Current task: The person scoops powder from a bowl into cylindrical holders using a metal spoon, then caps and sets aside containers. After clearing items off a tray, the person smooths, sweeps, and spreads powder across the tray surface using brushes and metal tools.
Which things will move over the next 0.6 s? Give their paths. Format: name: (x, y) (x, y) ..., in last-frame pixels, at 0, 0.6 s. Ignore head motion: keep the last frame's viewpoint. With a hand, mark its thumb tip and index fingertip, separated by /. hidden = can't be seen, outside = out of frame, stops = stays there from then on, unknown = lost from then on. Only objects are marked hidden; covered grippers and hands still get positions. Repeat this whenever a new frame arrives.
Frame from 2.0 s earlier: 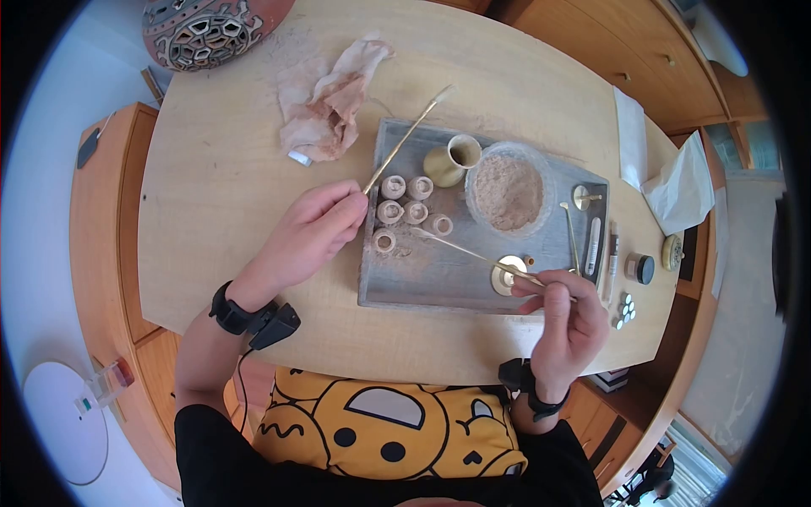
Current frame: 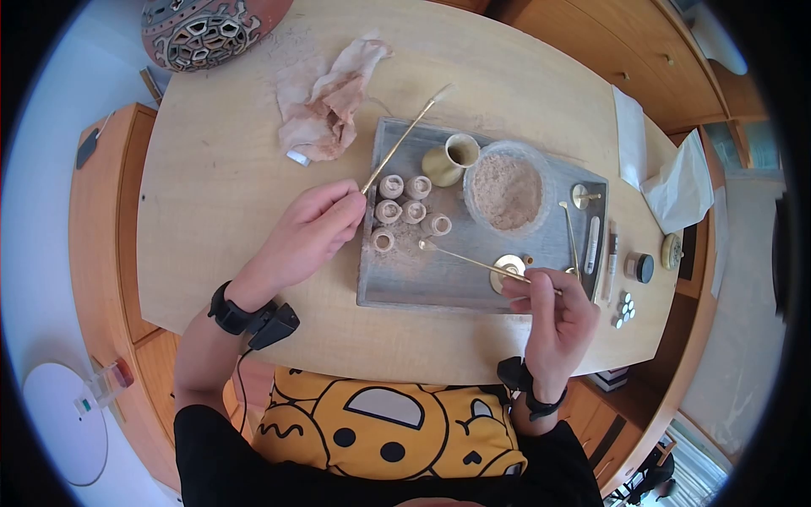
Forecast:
long gold metal spoon: (490, 267) (477, 255)
right hand: (537, 275)/(528, 276) (509, 259)/(498, 257)

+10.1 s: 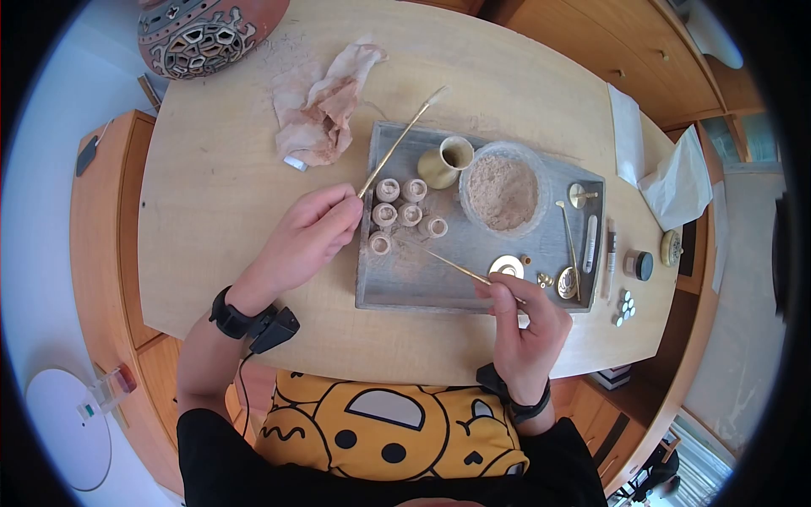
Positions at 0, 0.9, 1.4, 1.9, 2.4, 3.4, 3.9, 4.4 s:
gold-handled brush: (398, 143) (398, 143) (398, 142) (398, 142) (397, 142) (383, 136) (359, 165) (375, 192)
long gold metal spoon: (479, 278) (467, 270) (453, 282) (476, 278) (469, 264) (480, 276) (480, 307) (460, 252)
left hand: (361, 202)/(342, 228) (359, 201)/(343, 229) (359, 201)/(342, 229) (360, 200)/(343, 229) (359, 200)/(343, 228) (348, 189)/(340, 214) (333, 243)/(331, 267) (353, 269)/(353, 287)
right hand: (491, 289)/(496, 282) (510, 298)/(506, 286) (497, 311)/(499, 300) (509, 297)/(508, 287) (502, 278)/(492, 271) (517, 309)/(513, 290) (497, 334)/(499, 326) (475, 296)/(481, 294)

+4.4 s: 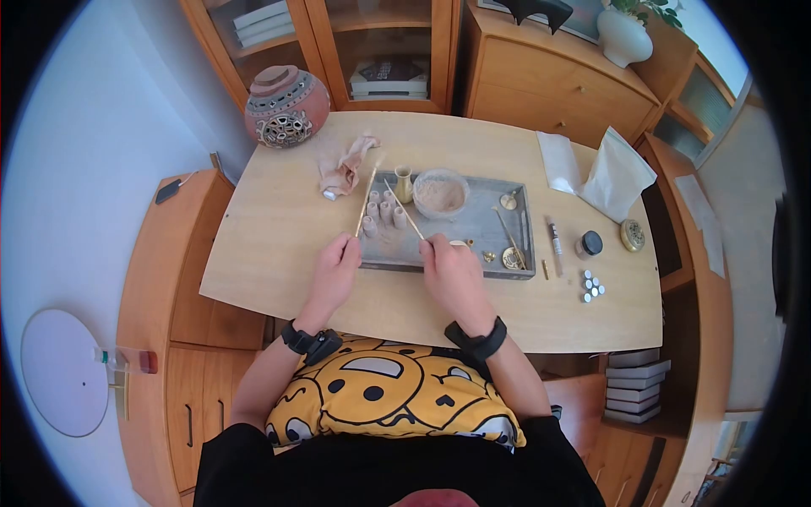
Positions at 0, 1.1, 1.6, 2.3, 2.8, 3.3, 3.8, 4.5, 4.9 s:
gold-handled brush: (367, 196) (370, 210) (373, 219) (363, 217) stops
long gold metal spoon: (411, 219) (410, 221) (408, 228) (409, 239) (406, 240) (403, 237) (410, 242) (406, 249) (400, 257)
left hand: (356, 240)/(356, 258) (354, 247)/(354, 265) (354, 255)/(354, 273) (343, 251)/(347, 272) stops
right hand: (425, 247)/(433, 253) (421, 240)/(428, 246) (420, 250)/(426, 250) (423, 264)/(428, 264) (421, 266)/(426, 267) (416, 263)/(423, 267) (428, 261)/(430, 265) (421, 269)/(427, 273) (424, 273)/(426, 278)

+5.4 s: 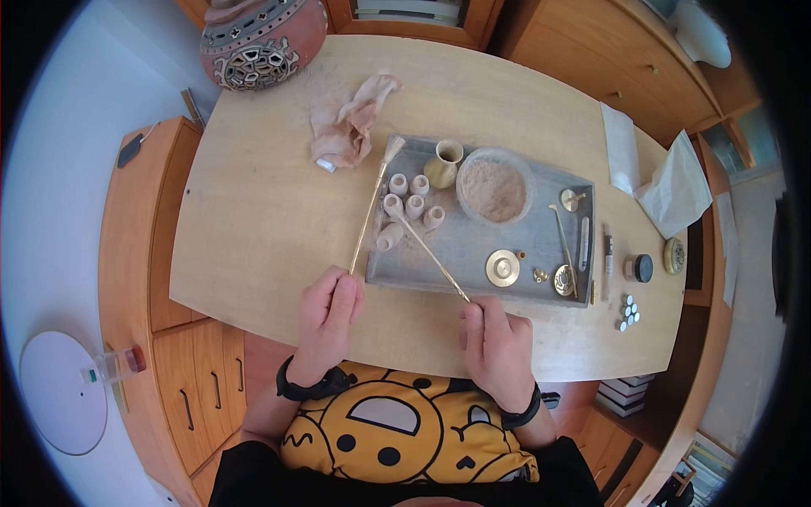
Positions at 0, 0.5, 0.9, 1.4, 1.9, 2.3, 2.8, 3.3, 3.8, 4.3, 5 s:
gold-handled brush: (373, 204) (374, 207) (401, 212) (547, 274) (542, 258) (538, 256) (536, 246) stops
long gold metal spoon: (435, 259) (443, 270) (470, 264) (517, 271) (541, 263) stops
small glass vial of powder: (390, 236) (391, 255) (391, 255) (391, 255) (391, 255) (391, 255) (391, 255) (388, 260) (386, 265) (408, 256) (429, 270)
left hand: (349, 276)/(356, 299) (347, 276)/(354, 302) (367, 294)/(370, 317) (498, 335)/(490, 336) (463, 319)/(452, 316) (381, 264)/(383, 253) (393, 248)/(394, 237) (333, 257)/(328, 261) (330, 257)/(329, 258) (388, 276)/(383, 247) (421, 277)/(421, 265)
right hand: (461, 311)/(468, 313) (476, 317)/(481, 319) (491, 318)/(480, 335) (510, 317)/(490, 321) (547, 306)/(544, 318) (543, 300)/(549, 315) (551, 327)/(556, 324) (403, 262)/(406, 262) (415, 260)/(414, 253) (424, 277)/(422, 251) (642, 310)/(645, 305)

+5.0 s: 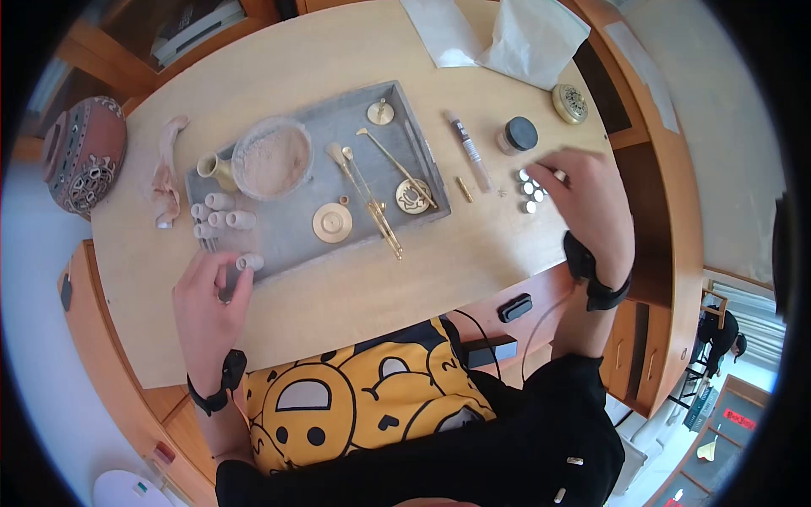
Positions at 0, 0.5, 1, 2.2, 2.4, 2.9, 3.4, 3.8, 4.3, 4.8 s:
small glass vial of powder: (250, 262) (243, 252) (233, 242) (233, 245) (239, 240) (244, 241) (249, 241) (250, 249) (241, 239) (247, 260)
small silver screw cap: (528, 207) (525, 195) (341, 216) (222, 246) (225, 244) (223, 250) (237, 245) (251, 248) (243, 235) (244, 252)
left hand: (243, 273)/(234, 264) (236, 256)/(226, 246) (235, 251)/(224, 241) (241, 261)/(227, 244) (245, 256)/(230, 236) (246, 257)/(237, 237) (250, 261)/(235, 246) (253, 265)/(237, 248) (241, 261)/(223, 255) (250, 275)/(238, 255)
right hand: (529, 180)/(533, 172) (520, 205)/(525, 189) (362, 221)/(347, 189) (245, 239)/(226, 237) (246, 236)/(223, 234) (242, 246)/(223, 236) (249, 251)/(253, 233) (265, 247)/(279, 232) (253, 251)/(257, 228) (253, 258)/(261, 241)

